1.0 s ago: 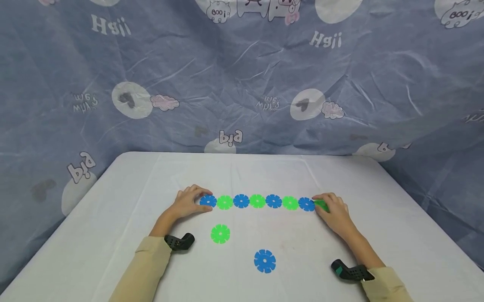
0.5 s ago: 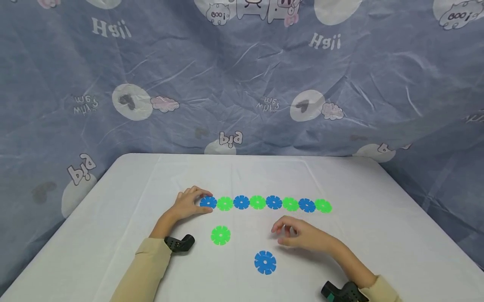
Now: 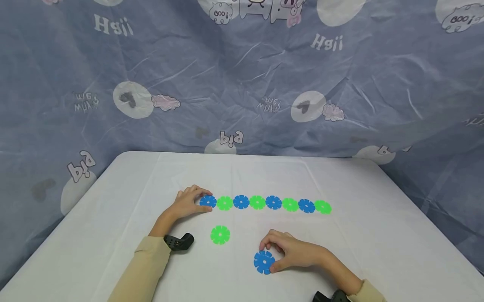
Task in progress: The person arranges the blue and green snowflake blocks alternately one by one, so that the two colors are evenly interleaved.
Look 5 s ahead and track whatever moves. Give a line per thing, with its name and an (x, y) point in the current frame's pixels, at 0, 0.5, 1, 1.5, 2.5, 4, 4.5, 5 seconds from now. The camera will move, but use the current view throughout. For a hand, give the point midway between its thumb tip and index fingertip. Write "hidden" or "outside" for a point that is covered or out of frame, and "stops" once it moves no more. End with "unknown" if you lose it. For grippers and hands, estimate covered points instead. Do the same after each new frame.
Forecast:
blue snowflake block: (264, 262) (278, 243) (324, 207) (339, 205) stops
right hand: (271, 261) (284, 239) (332, 203) (348, 204) (346, 202) (221, 232) stops

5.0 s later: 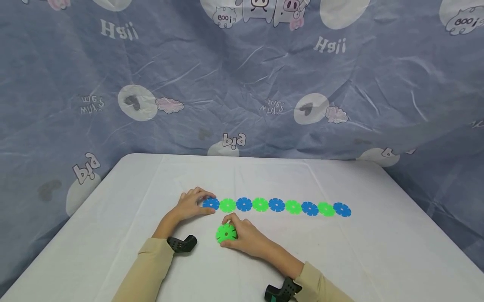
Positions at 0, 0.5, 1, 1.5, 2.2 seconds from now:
green snowflake block: (226, 234) (236, 217) (290, 197) (348, 201) (363, 208)
right hand: (226, 234) (236, 214) (291, 193) (351, 196) (372, 207)

